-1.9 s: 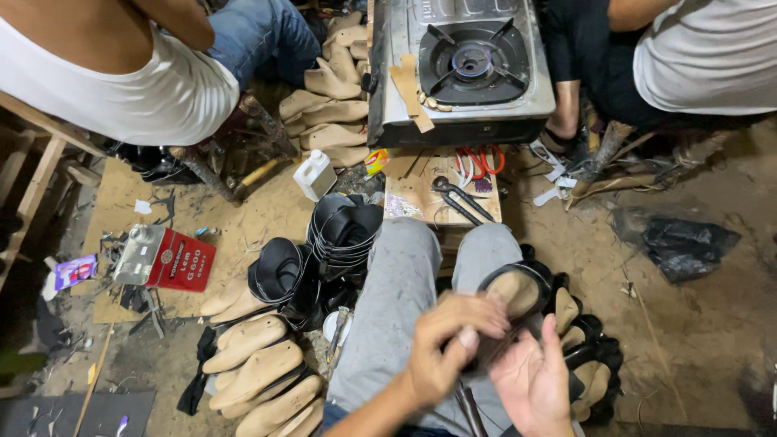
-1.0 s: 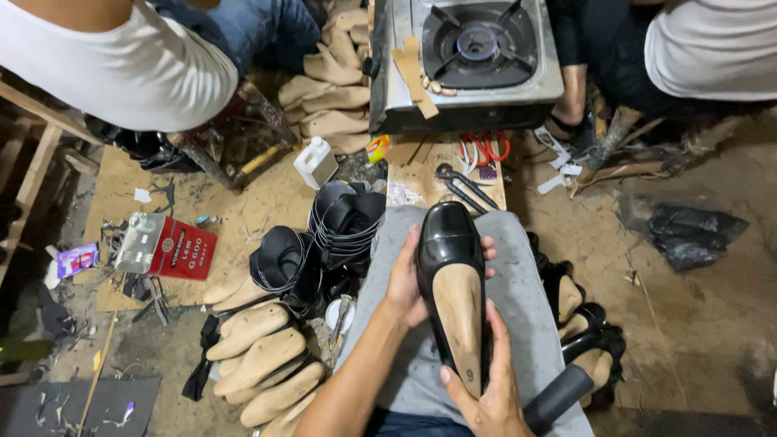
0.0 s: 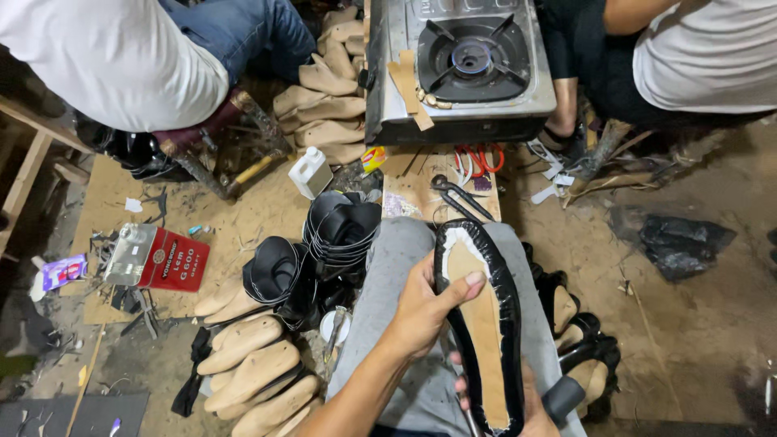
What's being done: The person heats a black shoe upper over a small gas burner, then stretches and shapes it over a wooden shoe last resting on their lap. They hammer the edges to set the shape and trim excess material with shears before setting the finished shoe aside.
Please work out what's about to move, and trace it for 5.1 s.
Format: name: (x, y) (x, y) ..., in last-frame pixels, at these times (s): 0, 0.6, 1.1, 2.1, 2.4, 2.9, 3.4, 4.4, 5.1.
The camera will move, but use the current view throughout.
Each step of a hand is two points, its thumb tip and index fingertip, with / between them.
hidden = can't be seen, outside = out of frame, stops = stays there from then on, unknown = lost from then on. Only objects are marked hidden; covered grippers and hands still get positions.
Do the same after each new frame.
glossy black shoe on a wooden last: (481, 325) (497, 303) (602, 288) (543, 298) (543, 298) hidden hidden hidden hidden
wooden shoe last: (254, 375) (254, 375) (254, 375) (254, 375) (254, 375) (254, 375) (254, 375) (261, 376) (285, 334)
left hand: (478, 280)/(480, 258) (443, 250)/(452, 235) (419, 263)/(427, 257) (408, 269)/(418, 257) (419, 264)/(419, 229) (424, 200)/(433, 208) (403, 254)/(416, 263) (236, 375)/(240, 374) (251, 321)/(244, 306)
right hand: (510, 342)/(465, 341) (535, 331)/(490, 313) (627, 302)/(602, 291) (541, 320)/(544, 314) (585, 265)/(581, 254) (451, 254)/(454, 233) (464, 247)/(466, 227) (474, 257)/(471, 236) (453, 255)/(453, 238)

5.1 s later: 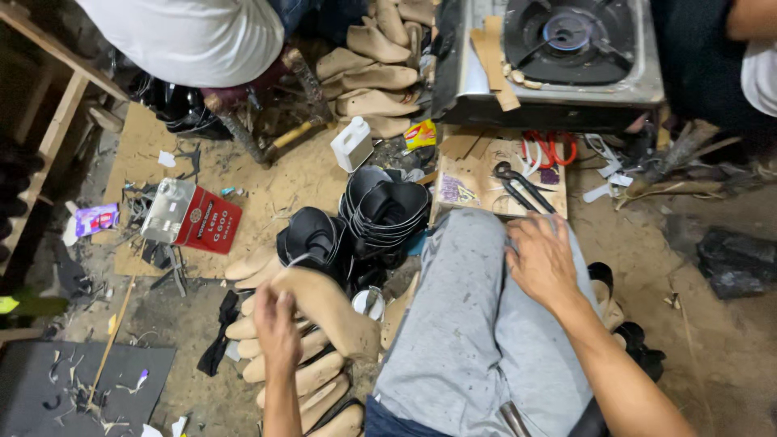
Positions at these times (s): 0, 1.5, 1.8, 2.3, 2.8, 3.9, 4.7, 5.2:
wooden shoe last: (325, 311) (509, 255) (523, 258) (529, 252) stops
black shoe upper: hidden hidden hidden (395, 204) (392, 205) (392, 208) (367, 203) (360, 197)
left hand: (289, 293)/(282, 277) (576, 288)/(594, 227) (468, 282)/(446, 233) (430, 283)/(427, 253) (390, 228)/(389, 218) (372, 218)/(366, 198) (339, 203)/(348, 207) (344, 196)/(339, 201)
right hand: (506, 248)/(507, 231) (569, 258)/(564, 247) (578, 264)/(568, 258) (609, 276)/(622, 265) (560, 292)/(562, 298) (555, 298)/(562, 305) (545, 295)/(549, 302) (534, 291)/(537, 299)

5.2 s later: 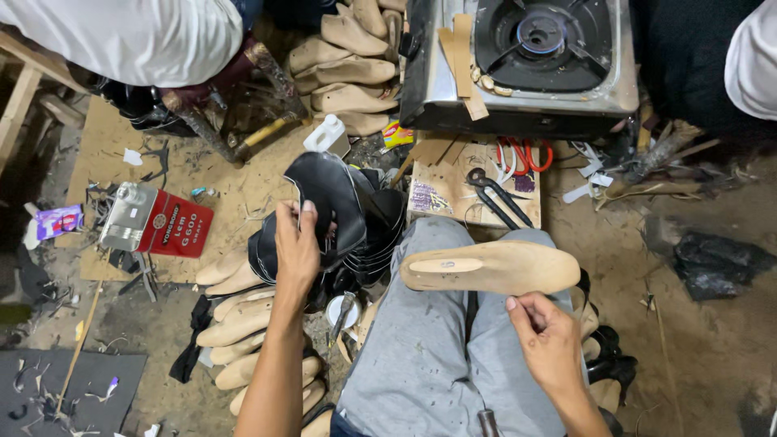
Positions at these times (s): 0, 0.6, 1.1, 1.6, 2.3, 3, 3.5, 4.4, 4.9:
black shoe upper: (330, 204) (356, 241) (379, 274) (488, 153) (556, 232) outside (519, 14) outside (510, 25)
left hand: (310, 204)/(306, 210) (344, 228)/(361, 224) (376, 225)/(391, 216) (363, 249)/(368, 205) (445, 236)/(441, 216) (511, 8)/outside (496, 25)/(486, 16) (447, 7)/(464, 14) (494, 36)/(483, 22)
right hand: (506, 302)/(510, 309) (370, 288)/(372, 278) (400, 322)/(404, 306) (450, 294)/(451, 275) (643, 242)/(629, 220) (525, 291)/(518, 279) (516, 287)/(510, 277) stops

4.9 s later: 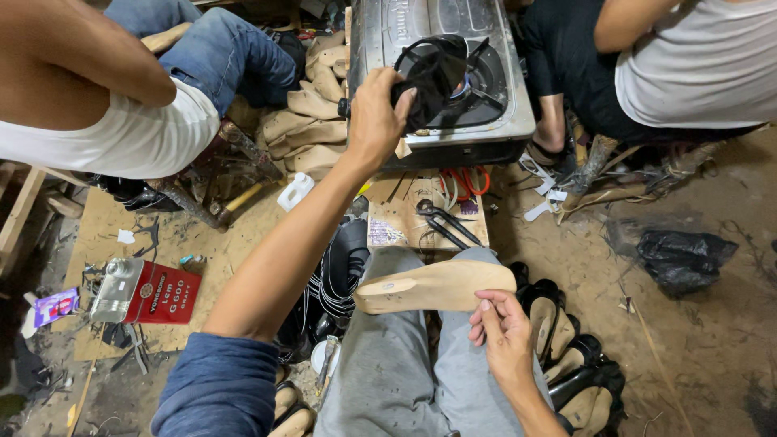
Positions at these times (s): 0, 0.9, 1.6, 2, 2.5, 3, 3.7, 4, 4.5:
wooden shoe last: (435, 288) (432, 279) (433, 290) (435, 291) (462, 332) (486, 339) (492, 342) (493, 346) (478, 346)
black shoe upper: (429, 79) (468, 273) (455, 288) (457, 289) (470, 319) (480, 321) (482, 329) (486, 330) (475, 332)
left hand: (411, 90)/(399, 81) (363, 300)/(360, 269) (358, 307)/(363, 282) (366, 309)/(369, 286) (381, 359)/(386, 326) (413, 378)/(413, 337) (422, 385)/(420, 341) (423, 389)/(420, 346) (406, 383)/(407, 344)
right hand: (484, 305)/(478, 297) (552, 251)/(542, 244) (521, 272)/(528, 284) (528, 273)/(528, 281) (563, 319)/(558, 320) (572, 315)/(567, 318) (573, 316)/(570, 318) (572, 315)/(571, 318) (566, 319)/(569, 319)

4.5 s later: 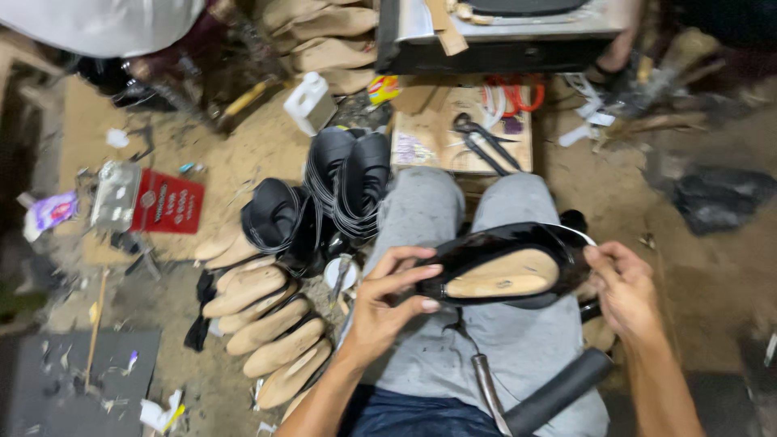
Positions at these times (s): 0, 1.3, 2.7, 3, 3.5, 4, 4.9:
wooden shoe last: (501, 274) (436, 208) (468, 185) (501, 192) (488, 214) (531, 218) (510, 190)
black shoe upper: (500, 261) (466, 239) (483, 185) (514, 194) (527, 250) (539, 217) (517, 183)
black-handled metal pincers: (483, 142) (483, 142) (621, 139) (657, 222) (629, 323) (607, 266) (543, 198)
left hand: (434, 308)/(437, 271) (497, 279)/(543, 237) (462, 156)/(457, 104) (509, 184)/(517, 130) (543, 274)/(581, 239) (530, 226)/(558, 176) (508, 182)/(540, 128)
right hand: (591, 252)/(593, 253) (577, 252)/(546, 252) (631, 122)/(606, 104) (618, 225)/(617, 208) (615, 338)/(598, 313) (567, 271)/(582, 250) (522, 225)/(543, 222)

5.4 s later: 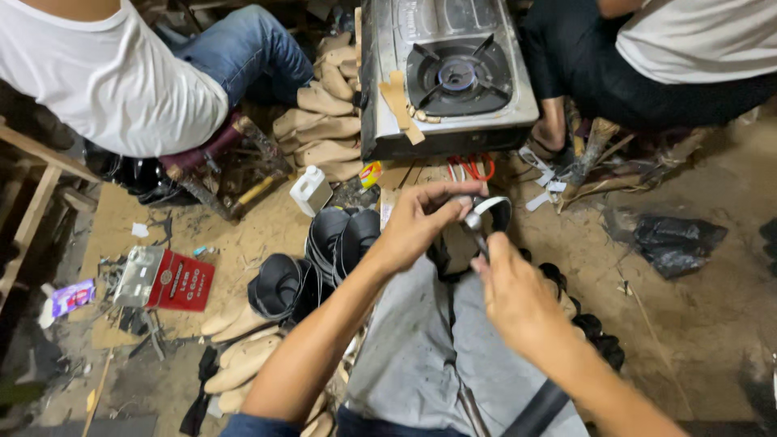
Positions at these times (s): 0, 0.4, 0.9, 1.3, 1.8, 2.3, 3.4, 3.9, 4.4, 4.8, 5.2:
wooden shoe last: (458, 243) (463, 294) (469, 319) (468, 318) (452, 322) (529, 294) (478, 360) (472, 405) (476, 419) (484, 398) (454, 244)
black shoe upper: (471, 237) (468, 294) (475, 319) (474, 317) (457, 322) (489, 295) (468, 312) (469, 354) (472, 367) (474, 350) (458, 244)
black-handled metal pincers: (481, 238) (529, 301) (612, 282) (557, 287) hidden hidden (424, 431) stops
left hand: (470, 206)/(485, 188) (461, 241)/(453, 196) (475, 282)/(474, 253) (474, 280)/(472, 248) (454, 287)/(451, 259) (418, 253)/(439, 223) (456, 339)/(460, 305) (432, 344)/(431, 349) (440, 348)/(431, 359) (437, 328)/(462, 317) (495, 267)/(481, 224)
right hand: (480, 265)/(494, 258) (516, 313)/(514, 304) (578, 333)/(561, 317) (538, 299)/(531, 304) (506, 360)/(499, 355) (550, 350)/(541, 317) (525, 336)/(513, 308) (515, 354)/(518, 348) (517, 358)/(515, 356) (514, 340)/(503, 315) outside/(431, 417)

